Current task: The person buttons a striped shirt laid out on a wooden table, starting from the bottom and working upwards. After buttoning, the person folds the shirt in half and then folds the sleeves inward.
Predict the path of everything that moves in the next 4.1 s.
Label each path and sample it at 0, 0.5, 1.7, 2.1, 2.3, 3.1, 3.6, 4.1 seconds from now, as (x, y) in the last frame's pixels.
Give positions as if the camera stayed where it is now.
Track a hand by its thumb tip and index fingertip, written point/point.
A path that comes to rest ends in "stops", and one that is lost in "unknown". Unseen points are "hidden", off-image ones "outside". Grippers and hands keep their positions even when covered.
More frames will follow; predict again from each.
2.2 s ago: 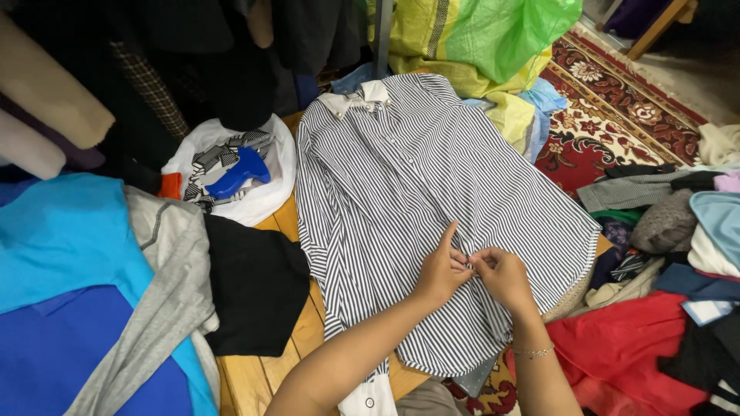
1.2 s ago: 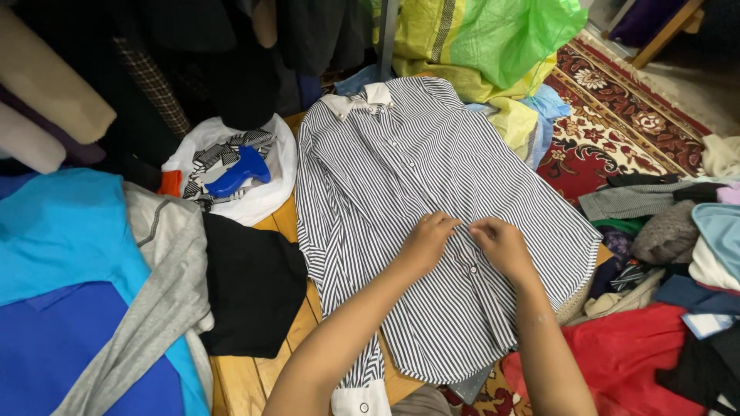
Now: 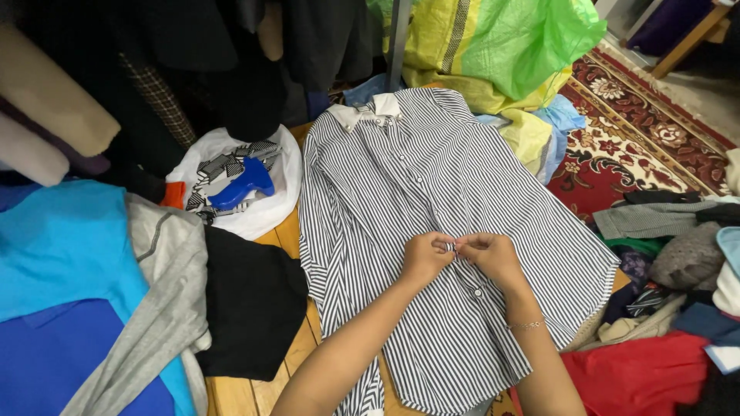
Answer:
left hand: (453, 256)/(453, 239) (453, 253)/(452, 237) (455, 257)/(454, 232) (452, 255)/(455, 236) (452, 254)/(454, 240) (439, 220)/(426, 218) (426, 216)/(424, 212) (429, 213)/(429, 210)
right hand: (459, 251)/(457, 243) (455, 253)/(456, 244) (458, 249)/(459, 245) (462, 248)/(462, 244) (463, 250)/(462, 246) (444, 212)/(441, 208) (436, 217)/(436, 212) (435, 210)/(435, 207)

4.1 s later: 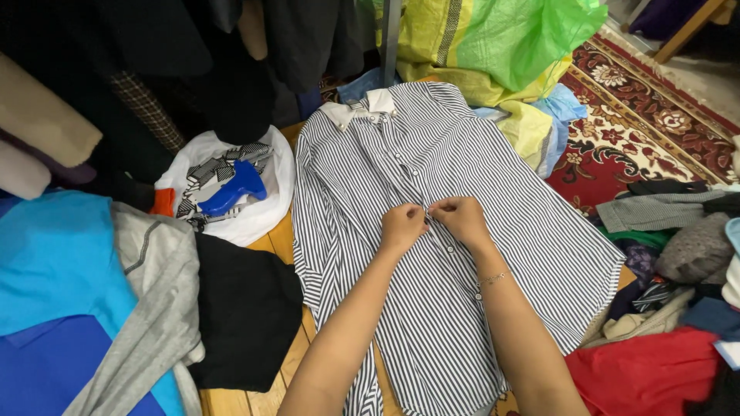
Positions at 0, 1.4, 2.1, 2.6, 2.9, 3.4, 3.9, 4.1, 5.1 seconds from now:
striped shirt with white collar: (444, 235) (443, 235) (443, 234) (436, 224) (434, 222) stops
left hand: (424, 214)/(424, 210) (431, 218)/(426, 215) (430, 216)/(424, 215) (411, 181)/(397, 177) (408, 178)/(393, 175) (409, 178)/(393, 177) (395, 174)/(393, 172) (400, 178)/(402, 167) (404, 176)/(396, 165)
right hand: (430, 211)/(430, 207) (434, 208)/(432, 205) (435, 208)/(433, 205) (418, 169)/(418, 167) (415, 174)/(412, 172) stops

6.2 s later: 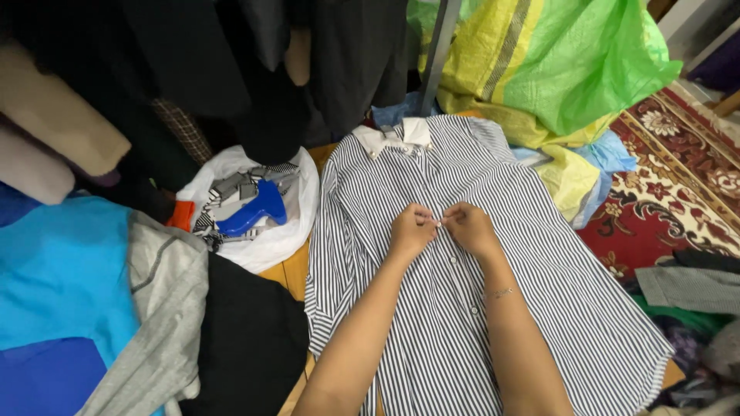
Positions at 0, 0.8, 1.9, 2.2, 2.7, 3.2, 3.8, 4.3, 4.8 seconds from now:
striped shirt with white collar: (459, 275) (454, 273) (452, 266) (452, 267) (452, 266) (452, 266) (449, 256) stops
left hand: (430, 226)/(429, 216) (412, 189)/(406, 190) (415, 188)/(414, 175) (413, 188)/(399, 173) (424, 189)/(408, 172) (417, 186)/(399, 167) (410, 151)/(402, 147) (401, 158)/(398, 154) (395, 167)/(396, 166)
right hand: (449, 220)/(446, 216) (426, 193)/(427, 186) (424, 189)/(426, 183) (423, 190)/(424, 183) (427, 188)/(425, 185) (429, 183)/(430, 182) (430, 144)/(426, 135) (415, 153)/(416, 148) (411, 156)/(413, 155)

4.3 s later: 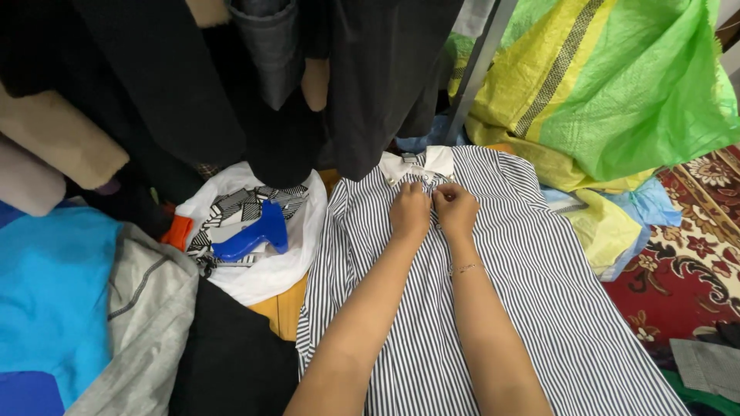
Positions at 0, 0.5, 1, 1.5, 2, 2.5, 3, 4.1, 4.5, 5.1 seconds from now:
left hand: (422, 196)/(419, 192) (415, 202)/(415, 202) (421, 189)/(416, 185) (421, 194)/(419, 186) (420, 193)/(420, 184) (424, 193)/(424, 187) (425, 197)/(424, 194) (413, 188)/(411, 179) (404, 197)/(410, 185) (406, 185)/(400, 172)
right hand: (438, 191)/(440, 185) (434, 194)/(436, 193) (431, 189)/(432, 186) (427, 191)/(429, 186) (428, 188)/(429, 183) (430, 187)/(430, 184) (437, 188)/(434, 187) (427, 203)/(422, 194) (422, 200)/(413, 193) (430, 181)/(433, 180)

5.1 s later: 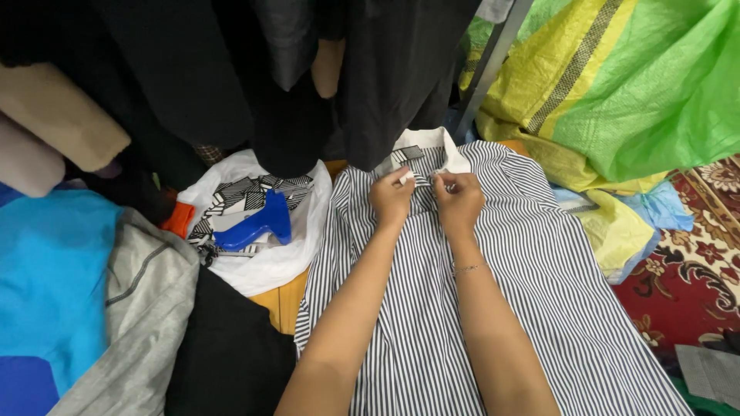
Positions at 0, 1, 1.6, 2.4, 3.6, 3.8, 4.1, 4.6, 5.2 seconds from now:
striped shirt with white collar: (462, 303) (464, 306) (464, 307) (466, 305) (470, 293) (470, 293) (470, 297) (468, 325) (461, 356)
left hand: (412, 182)/(407, 168) (412, 193)/(399, 160) (419, 188)/(397, 161) (425, 192)/(407, 163) (446, 183)/(437, 160) (446, 182)/(440, 156) (433, 244)/(421, 209) (394, 256)/(402, 236) (300, 369)/(292, 311)
right hand: (437, 178)/(441, 177) (427, 189)/(430, 187) (426, 189)/(426, 184) (432, 184)/(432, 185) (437, 241)/(453, 213) (434, 242)/(451, 212) (445, 221)/(454, 204) (471, 292)/(488, 267) (393, 340)/(410, 293)

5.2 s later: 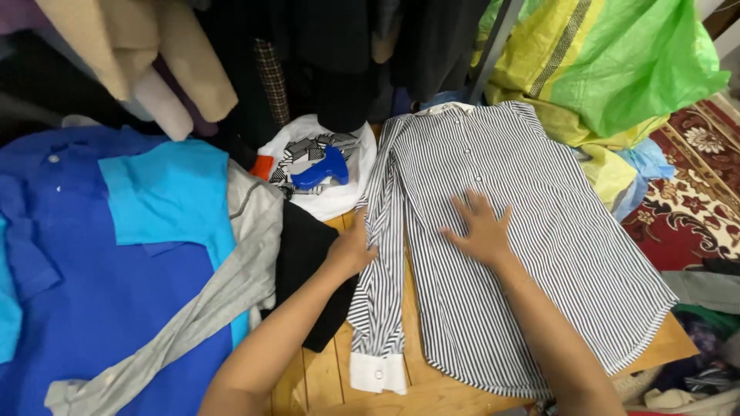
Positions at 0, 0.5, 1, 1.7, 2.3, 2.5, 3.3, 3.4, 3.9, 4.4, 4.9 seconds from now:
left hand: (376, 246)/(366, 208) (307, 178)/(302, 163) (285, 171)/(276, 136) (403, 183)/(399, 163) (396, 207)/(390, 178) (411, 182)/(415, 175) (420, 152)/(413, 131) (423, 154)/(414, 133) (429, 169)/(420, 153) (402, 183)/(406, 177) (404, 197)/(406, 184)
right hand: (440, 228)/(450, 197) (428, 242)/(437, 204) (409, 269)/(400, 243) (542, 203)/(553, 200) (553, 218)/(557, 208) (550, 203)/(559, 197) (560, 212)/(572, 191) (566, 224)/(577, 196) (499, 215)/(510, 189) (477, 223)/(477, 213) (523, 226)/(533, 217)

